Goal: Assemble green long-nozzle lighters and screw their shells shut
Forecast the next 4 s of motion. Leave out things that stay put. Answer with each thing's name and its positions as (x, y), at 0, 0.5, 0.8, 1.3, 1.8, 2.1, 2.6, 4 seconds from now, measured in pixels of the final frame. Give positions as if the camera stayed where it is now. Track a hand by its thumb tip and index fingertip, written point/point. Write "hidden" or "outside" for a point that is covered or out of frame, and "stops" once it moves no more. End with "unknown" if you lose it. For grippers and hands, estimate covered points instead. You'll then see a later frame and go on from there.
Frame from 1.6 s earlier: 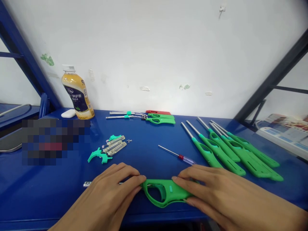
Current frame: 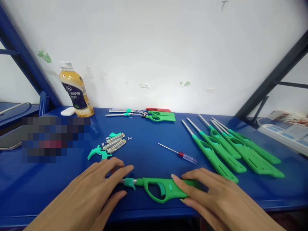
green long-nozzle lighter: (161, 189) (161, 185) (161, 191) (160, 190) (158, 181) (157, 185) (157, 187) (146, 180)
left hand: (125, 188)/(133, 168) (134, 180)/(141, 174) (117, 188)/(145, 177) (118, 184)/(148, 174) (138, 188)/(150, 169) (142, 186)/(152, 176) (145, 195)/(153, 172) (133, 141)/(133, 133)
right hand: (187, 196)/(171, 180) (178, 196)/(170, 178) (179, 207)/(167, 179) (174, 205)/(161, 181) (184, 186)/(170, 175) (181, 192)/(168, 179) (181, 190)/(171, 180) (190, 162)/(180, 156)

